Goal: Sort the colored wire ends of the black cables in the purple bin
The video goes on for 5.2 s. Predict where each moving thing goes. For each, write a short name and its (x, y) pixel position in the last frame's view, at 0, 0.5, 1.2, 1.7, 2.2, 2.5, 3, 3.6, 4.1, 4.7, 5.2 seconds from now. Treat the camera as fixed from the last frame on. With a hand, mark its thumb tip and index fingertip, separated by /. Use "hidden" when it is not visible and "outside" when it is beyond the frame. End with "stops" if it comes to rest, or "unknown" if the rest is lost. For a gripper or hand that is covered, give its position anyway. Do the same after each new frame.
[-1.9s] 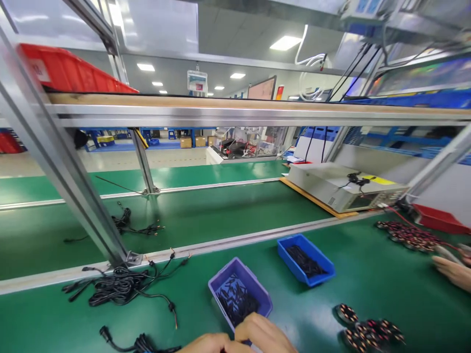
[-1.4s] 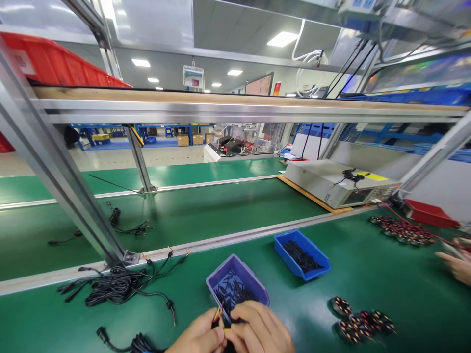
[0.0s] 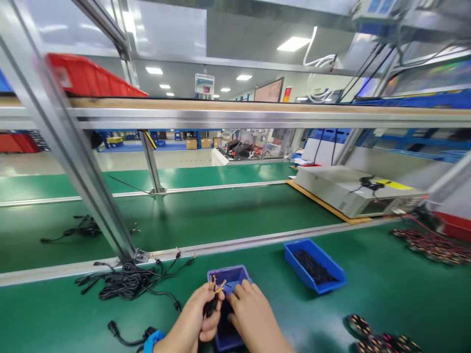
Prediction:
left hand: (217, 283)/(219, 295) (230, 291)/(222, 300) (227, 283)/(223, 297) (230, 286)/(222, 297) (230, 292)/(225, 303) (233, 296)/(225, 306) (231, 292)/(224, 306) (231, 295)/(225, 309) (234, 299)/(226, 311) stops
right hand: (232, 303)/(227, 300) (235, 294)/(227, 301) (239, 289)/(232, 288) (240, 289)/(232, 293) (240, 286)/(234, 285) (239, 293)/(232, 290) (241, 287)/(235, 284) (241, 293)/(232, 287) (239, 293)/(229, 293) (240, 289)/(231, 292) (235, 293)/(227, 298)

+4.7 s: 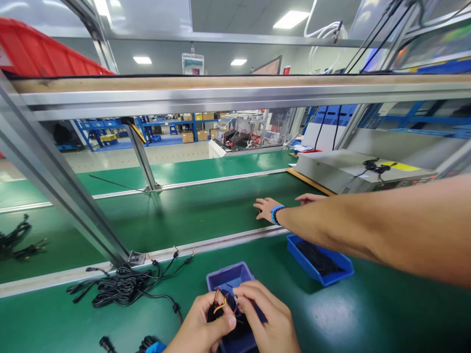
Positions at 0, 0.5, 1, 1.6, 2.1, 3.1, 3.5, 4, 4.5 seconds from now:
black cable bunch with colored wire ends: (216, 310) (216, 309) (217, 308) (217, 315) (214, 308) (209, 304) (210, 302) stops
left hand: (238, 307)/(226, 315) (238, 305)/(228, 315) (230, 308)/(226, 304) (234, 318)/(230, 314) (233, 310)/(226, 307) (225, 295)/(221, 304) (228, 293)/(222, 301) (230, 297)/(224, 305) (230, 298)/(225, 306)
right hand: (242, 292)/(232, 296) (237, 296)/(228, 302) (240, 306)/(233, 316) (242, 323)/(245, 340) (236, 307)/(225, 304) (222, 309)/(223, 315) (234, 292)/(224, 301) (233, 287)/(232, 294) (231, 295)/(227, 304)

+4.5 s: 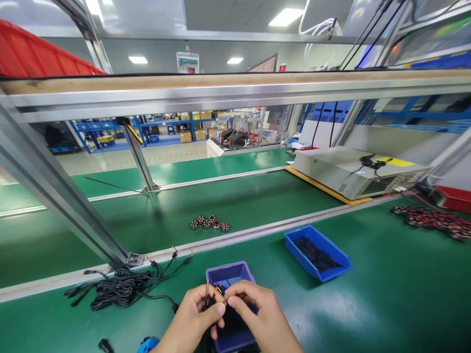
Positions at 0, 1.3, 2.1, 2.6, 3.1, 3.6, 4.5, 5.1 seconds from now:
black cable bunch with colored wire ends: (211, 302) (210, 301) (210, 303) (210, 304) (209, 307) (210, 312) (209, 311) (212, 306)
left hand: (229, 297)/(223, 305) (228, 296)/(222, 305) (228, 298)/(221, 309) (228, 307)/(221, 303) (233, 315)/(218, 308) (219, 284)/(222, 302) (229, 306)/(223, 320) (223, 289)/(219, 301)
right hand: (229, 294)/(225, 303) (234, 290)/(221, 286) (227, 290)/(223, 306) (231, 300)/(221, 307) (233, 311)/(227, 321) (226, 294)/(221, 289) (229, 283)/(231, 306) (233, 290)/(231, 302)

